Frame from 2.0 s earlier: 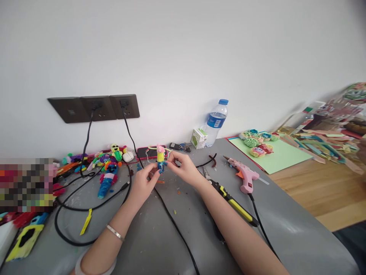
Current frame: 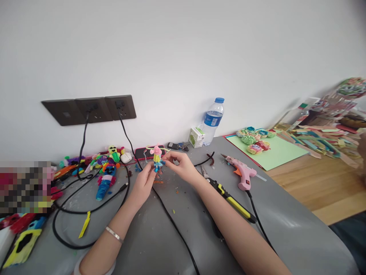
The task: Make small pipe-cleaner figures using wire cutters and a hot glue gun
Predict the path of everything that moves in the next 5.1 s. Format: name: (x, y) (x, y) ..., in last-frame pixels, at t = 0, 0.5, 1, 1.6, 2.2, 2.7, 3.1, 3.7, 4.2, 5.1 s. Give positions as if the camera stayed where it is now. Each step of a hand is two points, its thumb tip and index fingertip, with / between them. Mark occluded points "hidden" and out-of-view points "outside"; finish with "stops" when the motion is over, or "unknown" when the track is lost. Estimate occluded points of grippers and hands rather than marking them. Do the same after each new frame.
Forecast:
pink, yellow and blue pipe-cleaner figure: (157, 159) (156, 159) (159, 158) (158, 157) (159, 157) (158, 157) (151, 155) (152, 155) (156, 156) (158, 158)
left hand: (157, 168)/(161, 165) (157, 168)/(160, 166) (158, 168)/(158, 165) (156, 166)/(156, 165) (157, 166)/(156, 168) (157, 166)/(156, 167) (154, 164)/(155, 164) (154, 165)/(156, 162) (157, 166)/(154, 163) (159, 170)/(153, 170)

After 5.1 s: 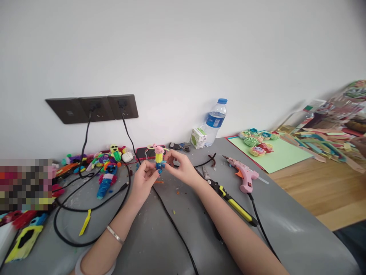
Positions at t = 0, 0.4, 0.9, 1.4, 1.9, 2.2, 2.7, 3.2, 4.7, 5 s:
pink, yellow and blue pipe-cleaner figure: (159, 158) (160, 159) (158, 158) (159, 157) (159, 156) (155, 155) (151, 152) (136, 147) hidden hidden
left hand: (160, 170)/(154, 170) (161, 171)/(154, 171) (160, 169)/(155, 169) (161, 170)/(156, 170) (162, 170)/(156, 170) (158, 166)/(154, 167) (151, 161)/(152, 161) (135, 156)/(133, 157) (46, 168)/(55, 164) (93, 161)/(103, 157)
right hand: (164, 164)/(166, 164) (165, 165)/(166, 164) (165, 163)/(166, 164) (165, 163)/(169, 165) (165, 162)/(168, 165) (166, 161)/(167, 162) (170, 155)/(170, 156) (170, 155)/(170, 157) (171, 153)/(170, 161) (174, 150)/(172, 157)

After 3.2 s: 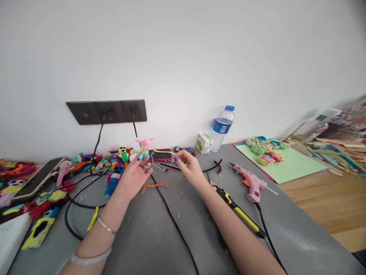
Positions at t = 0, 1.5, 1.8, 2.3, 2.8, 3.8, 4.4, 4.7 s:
pale yellow pipe cleaner: (169, 152) (169, 154) (171, 154) (173, 157) (173, 157) (164, 142) (155, 143) (154, 144)
left hand: (143, 157)/(141, 158) (62, 164)/(69, 160) (105, 160)/(114, 156) (154, 182)/(153, 183) unknown

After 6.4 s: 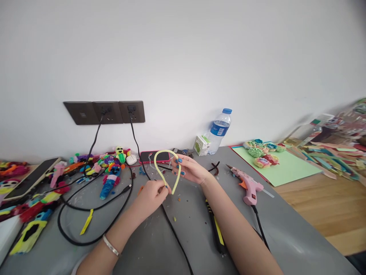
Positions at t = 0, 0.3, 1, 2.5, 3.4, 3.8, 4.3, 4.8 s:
left hand: (167, 188)/(171, 195) (170, 188)/(179, 198) (171, 190)/(166, 195) (172, 186)/(166, 195) (165, 182)/(164, 192) (166, 180)/(163, 191) (167, 183)/(167, 193) (171, 184)/(170, 198)

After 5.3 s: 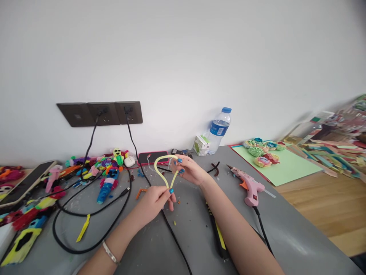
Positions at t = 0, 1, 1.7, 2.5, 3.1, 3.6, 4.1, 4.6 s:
pale yellow pipe cleaner: (166, 157) (177, 175) (173, 175) (167, 184) (169, 172) (168, 169) (165, 169) (165, 170)
left hand: (172, 188)/(175, 204) (179, 195)/(178, 217) (170, 194)/(178, 183) (171, 187)/(178, 195) (168, 180)/(163, 197) (165, 178)/(170, 188) (162, 179)/(163, 188) (159, 179)/(161, 188)
right hand: (177, 159)/(179, 165) (180, 154)/(180, 152) (177, 158)/(176, 156) (169, 167)/(168, 167) (173, 159)/(173, 161) (177, 158)/(177, 160) (192, 168)/(191, 165) (218, 221)/(217, 194)

